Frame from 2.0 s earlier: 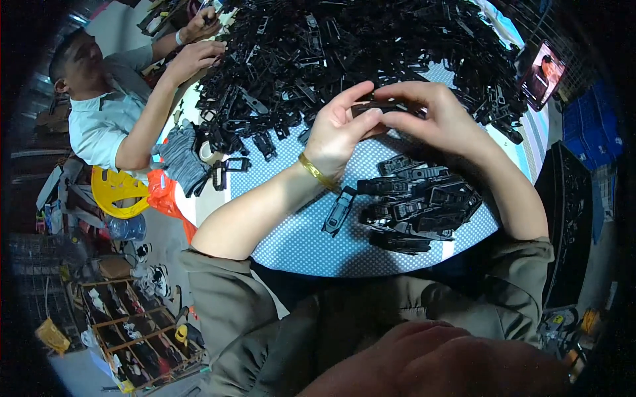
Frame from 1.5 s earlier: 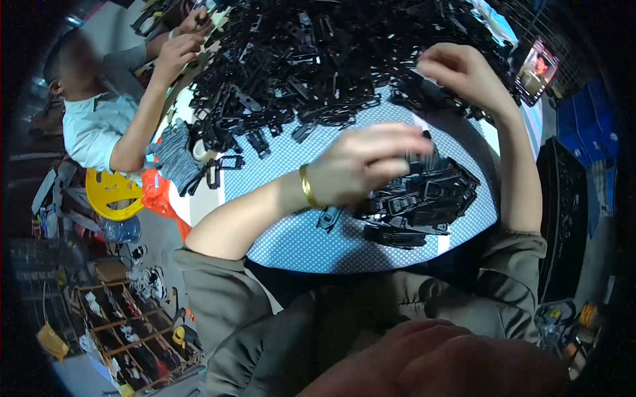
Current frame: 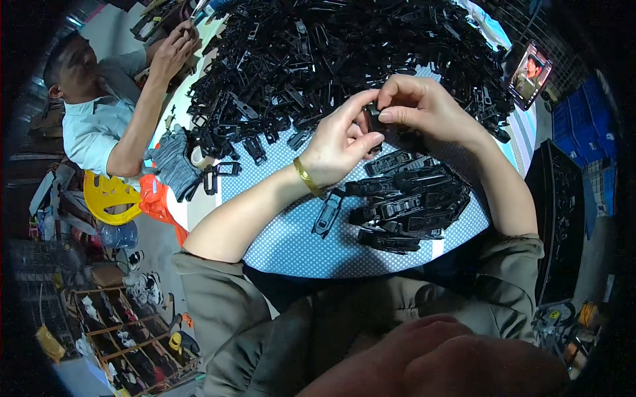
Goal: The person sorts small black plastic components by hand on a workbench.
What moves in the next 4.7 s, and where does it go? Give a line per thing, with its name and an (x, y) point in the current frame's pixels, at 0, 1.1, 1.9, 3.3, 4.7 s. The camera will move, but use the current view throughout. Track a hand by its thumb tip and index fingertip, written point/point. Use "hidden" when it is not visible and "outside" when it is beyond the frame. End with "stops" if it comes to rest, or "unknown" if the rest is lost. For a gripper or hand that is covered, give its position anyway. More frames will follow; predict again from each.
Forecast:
black plastic buckle assembly: (374, 119) (367, 114) (344, 96) (357, 106) (388, 141)
left hand: (379, 139)/(377, 98) (370, 128)/(364, 119) (348, 101)/(343, 94) (358, 105)/(358, 87) (384, 140)/(394, 125)
right hand: (382, 120)/(383, 111) (381, 124)/(384, 113) (391, 81)/(386, 71) (376, 113)/(370, 91) (434, 47)/(430, 33)

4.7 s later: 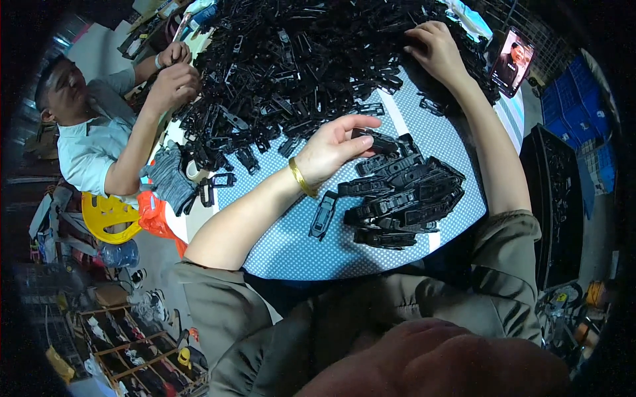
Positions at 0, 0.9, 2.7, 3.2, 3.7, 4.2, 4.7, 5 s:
black plastic buckle assembly: (376, 141) (362, 109) (355, 107) hidden hidden hidden hidden hidden
black plastic buckle assembly: hidden hidden hidden hidden (362, 107) (357, 133) (358, 124) (352, 108)
left hand: (371, 140)/(380, 125) (345, 114)/(355, 101) (349, 117)/(354, 94) (389, 201)/(415, 187) (351, 118)/(355, 86) (369, 140)/(366, 125) (351, 121)/(356, 114) (341, 113)/(346, 99)
right hand: (415, 44)/(410, 31) (372, 83)/(367, 79) (373, 108)/(358, 97) (417, 53)/(427, 40) (364, 116)/(363, 94) (431, 50)/(429, 45) (390, 83)/(388, 74) (372, 97)/(370, 104)

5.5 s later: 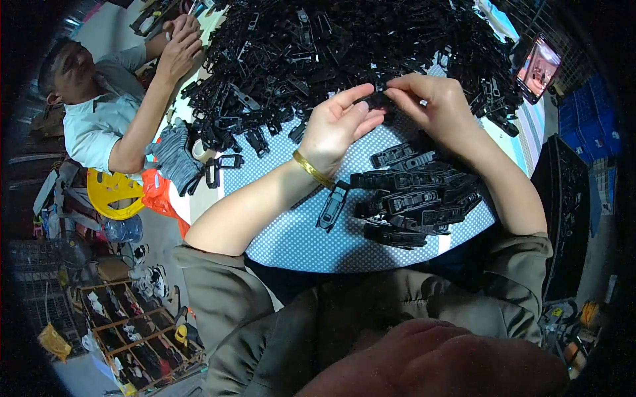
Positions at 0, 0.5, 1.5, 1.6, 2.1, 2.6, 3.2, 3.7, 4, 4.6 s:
black plastic buckle assembly: (374, 99) (368, 107) (391, 120) (385, 108) (381, 106) (376, 108) (373, 105) (370, 98) (372, 100) (398, 159)
left hand: (363, 103)/(368, 89) (369, 107)/(372, 91) (383, 121)/(391, 107) (375, 112)/(383, 99) (372, 114)/(376, 93) (375, 118)/(374, 92) (379, 120)/(373, 85) (364, 100)/(356, 71) (365, 99)/(363, 71) (410, 197)/(436, 183)
right hand: (394, 93)/(394, 84) (394, 116)/(386, 100) (430, 55)/(427, 44) (432, 51)/(430, 40) (398, 109)/(400, 98) (395, 116)/(398, 107) (393, 122)/(397, 112) (397, 104)/(390, 74) (393, 107)/(384, 91) (389, 119)/(385, 98)

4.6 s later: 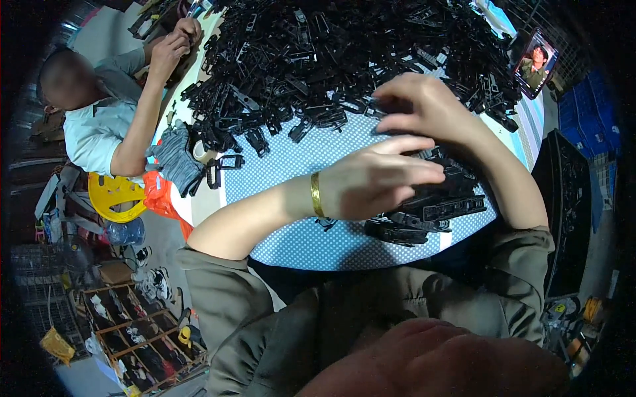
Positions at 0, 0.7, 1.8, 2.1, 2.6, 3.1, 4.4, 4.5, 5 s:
black plastic buckle assembly: (398, 157) (421, 223) stops
black plastic buckle assembly: hidden hidden (336, 48) (339, 51) (365, 68) (360, 69) (372, 85) (367, 86) (395, 110)
left hand: (410, 194)/(436, 180) (378, 109)/(387, 78) (330, 47)/(326, 42) (336, 56)/(331, 50) (369, 82)/(363, 63) (354, 83)/(358, 51) (360, 80)/(369, 72) (363, 82)/(370, 72) (386, 109)/(393, 94)
right hand: (388, 117)/(384, 96) (436, 40)/(425, 23) (415, 46)/(406, 40) (410, 44)/(406, 40) (389, 73)/(384, 68) (396, 61)/(393, 62) (393, 89)/(382, 73) (392, 91)/(382, 76) (433, 44)/(434, 34)

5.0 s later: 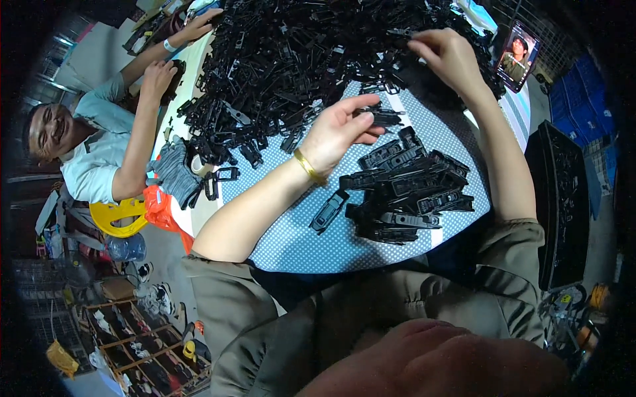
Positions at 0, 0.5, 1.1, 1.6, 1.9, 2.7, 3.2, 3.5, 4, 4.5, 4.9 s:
black plastic buckle assembly: (380, 116) (374, 108) (360, 108) (359, 95) (411, 154) hidden hidden hidden hidden hidden hidden
black plastic buckle assembly: hidden hidden hidden hidden hidden (368, 84) (369, 104) (366, 99) (359, 101) (359, 101) (370, 109)
left hand: (371, 116)/(377, 100) (361, 108)/(369, 98) (355, 107)/(361, 94) (353, 101)/(353, 76) (394, 164)/(412, 142) (361, 101)/(359, 79) (364, 113)/(367, 96) (350, 102)/(360, 96) (342, 101)/(352, 91) (354, 105)/(354, 88) (363, 111)/(366, 95)
right hand: (414, 49)/(414, 39) (401, 66)/(402, 50) (380, 120)/(367, 100) (373, 106)/(368, 99) (418, 38)/(415, 23) (372, 97)/(366, 68) (395, 92)/(400, 86) (395, 78)/(394, 70) (373, 95)/(379, 92) (370, 104)/(396, 103) (406, 70)/(399, 58)

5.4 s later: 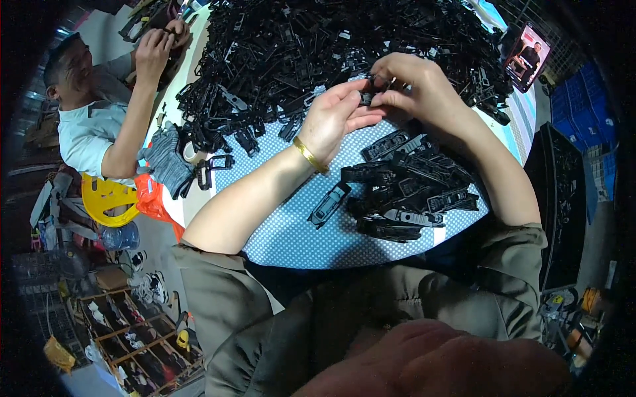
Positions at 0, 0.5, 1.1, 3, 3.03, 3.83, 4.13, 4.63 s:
black plastic buckle assembly: hidden hidden hidden (369, 70) (364, 79) (365, 90) (364, 84) (361, 83)
small black plastic frame clip: hidden hidden hidden hidden hidden (392, 64) (379, 77) (375, 77)
left hand: (355, 90)/(368, 84) (352, 90)/(365, 84) (354, 91)/(363, 82) (373, 105)/(370, 87) (363, 96)/(354, 77) (346, 85)/(358, 78) (344, 88)/(353, 77) (341, 85)/(350, 73)
right hand: (382, 94)/(385, 75) (390, 96)/(381, 76) (378, 94)/(379, 85) (396, 70)/(393, 57) (385, 85)/(381, 73) (394, 81)/(398, 81) (382, 78)/(383, 85) (381, 78)/(382, 85)

